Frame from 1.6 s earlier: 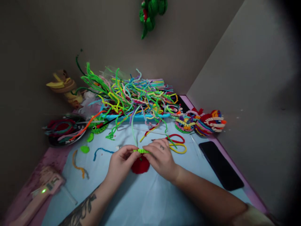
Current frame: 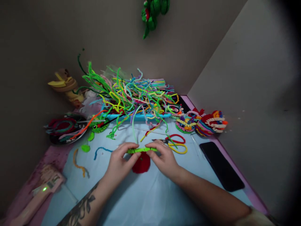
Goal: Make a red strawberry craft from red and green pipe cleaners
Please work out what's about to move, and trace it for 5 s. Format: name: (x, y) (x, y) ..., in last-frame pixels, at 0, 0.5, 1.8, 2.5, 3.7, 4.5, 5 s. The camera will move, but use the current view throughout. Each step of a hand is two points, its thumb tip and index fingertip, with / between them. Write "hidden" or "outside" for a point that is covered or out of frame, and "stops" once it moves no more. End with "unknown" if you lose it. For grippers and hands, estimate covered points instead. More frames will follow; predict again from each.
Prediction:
coiled lime green pipe cleaner: (142, 150) (146, 153) (143, 153) (143, 141) (151, 149) (153, 147) (153, 151)
red pipe cleaner strawberry body: (141, 163) (141, 163) (141, 163) (141, 163) (146, 160) (142, 150) (140, 153)
left hand: (138, 153)/(138, 148) (137, 154)/(142, 152) (140, 156)/(142, 153) (132, 147)/(132, 141) (140, 162)/(136, 150) (141, 153)/(133, 139) (139, 156)/(136, 142)
right hand: (149, 151)/(146, 148) (145, 155)/(146, 152) (146, 154)/(145, 155) (157, 140)/(158, 138) (149, 150)/(147, 150) (152, 149)/(146, 144) (150, 152)/(146, 148)

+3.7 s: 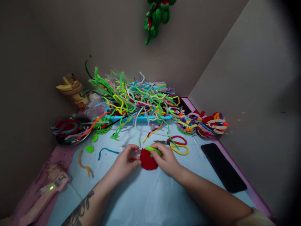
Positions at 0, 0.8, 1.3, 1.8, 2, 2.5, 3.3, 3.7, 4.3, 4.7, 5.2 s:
coiled lime green pipe cleaner: (153, 150) (156, 147) (155, 151) (153, 151) (150, 153) (148, 157) stops
red pipe cleaner strawberry body: (149, 159) (145, 150) (143, 153) (145, 151) (144, 152) stops
left hand: (143, 162)/(139, 150) (144, 153)/(136, 140) (142, 156)/(139, 143) (145, 158)/(146, 155) (146, 159)/(146, 157) (145, 159)/(145, 160) stops
right hand: (152, 151)/(149, 151) (154, 150)/(149, 144) (152, 152)/(149, 149) (154, 152)/(149, 149) (153, 153)/(148, 152) (149, 155)/(145, 156) (148, 156)/(146, 157) (150, 155)/(145, 157) (150, 155)/(146, 157) (149, 154)/(146, 158) (147, 157)/(145, 158)

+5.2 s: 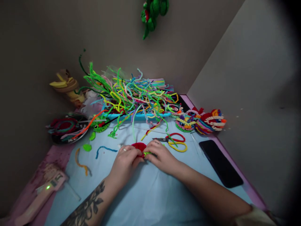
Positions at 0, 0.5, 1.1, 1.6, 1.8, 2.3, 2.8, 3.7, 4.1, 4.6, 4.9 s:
coiled lime green pipe cleaner: (146, 153) (148, 153) (146, 149) (145, 147) (143, 147) (143, 145) (142, 146) (143, 149) (144, 143) (145, 146) (146, 145)
red pipe cleaner strawberry body: (140, 148) (140, 148) (139, 147) (136, 142) (139, 143) (141, 148) (140, 147) (143, 149) stops
left hand: (143, 157)/(142, 156) (144, 158)/(143, 159) (141, 155)/(139, 155) (136, 149)/(137, 144) (137, 146)/(137, 144) (137, 147)/(140, 140) (140, 149)/(139, 142) (146, 153)/(142, 143) (145, 151)/(142, 144) stops
right hand: (146, 154)/(143, 155) (147, 155)/(146, 157) (145, 153)/(143, 147) (151, 151)/(148, 147) (150, 151)/(146, 148) (150, 148)/(146, 146) (152, 149)/(146, 147) (150, 147)/(145, 149) (157, 141)/(152, 141) (150, 147)/(146, 146) (150, 145)/(149, 145)

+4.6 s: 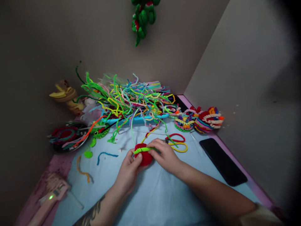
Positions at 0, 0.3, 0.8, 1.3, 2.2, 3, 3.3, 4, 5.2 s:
coiled lime green pipe cleaner: (144, 149) (146, 148) (144, 154) (144, 156) (143, 154) (142, 155) (143, 155) (139, 152) (145, 171)
red pipe cleaner strawberry body: (144, 155) (143, 153) (145, 159) (143, 159) (144, 160) (144, 158) (141, 155) (140, 154) (147, 161)
left hand: (143, 153)/(142, 149) (144, 155)/(142, 148) (144, 154)/(142, 149) (143, 152)/(140, 148) (146, 154)/(140, 147) (148, 158)/(140, 148) (145, 155)/(136, 147) (136, 153)/(133, 144) unknown
right hand: (150, 150)/(146, 149) (150, 149)/(148, 148) (148, 155)/(144, 154) (148, 157)/(147, 158) (150, 158)/(148, 160) (149, 157)/(147, 159) (153, 148)/(151, 148) (151, 150)/(152, 148) (155, 147)/(152, 144)

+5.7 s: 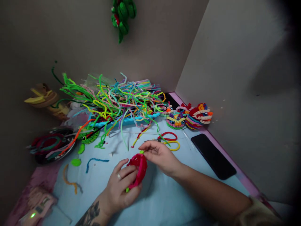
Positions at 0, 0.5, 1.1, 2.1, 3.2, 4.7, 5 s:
coiled lime green pipe cleaner: (142, 153) (144, 153) (133, 189) (134, 175) (133, 171) (131, 163) (131, 158)
red pipe cleaner strawberry body: (138, 169) (139, 170) (138, 172) (133, 162) (132, 158) stops
left hand: (137, 182)/(140, 187) (137, 183)/(139, 187) (134, 190)/(133, 189) (133, 177)/(125, 166) (133, 174)/(122, 158) (131, 163)/(123, 152) (135, 165)/(127, 152)
right hand: (143, 154)/(140, 149) (144, 154)/(144, 155) (147, 161)/(146, 157) (144, 154)/(143, 151) (143, 152)/(145, 152) (142, 157)/(142, 152) (139, 158)/(136, 159)

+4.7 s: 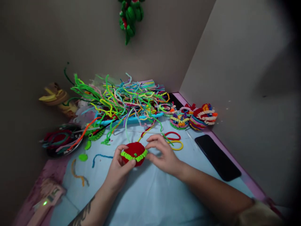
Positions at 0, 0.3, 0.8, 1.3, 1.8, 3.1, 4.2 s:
coiled lime green pipe cleaner: (135, 159) (135, 154) (135, 156) (134, 165) (131, 170) (133, 174) (132, 172)
red pipe cleaner strawberry body: (135, 154) (135, 155) (137, 160) (133, 172) (132, 174) (133, 179) (134, 175)
left hand: (136, 159)/(127, 148) (139, 161)/(131, 149) (136, 156)/(134, 149) (134, 169)/(126, 155) (139, 178)/(125, 156) (135, 183)/(128, 163) (137, 175)/(124, 160)
right hand: (146, 154)/(145, 149) (143, 155)/(140, 155) (142, 156)/(138, 157) (142, 171)/(137, 167) (142, 175)/(139, 177) (144, 176)/(138, 174) (145, 172)/(137, 172)

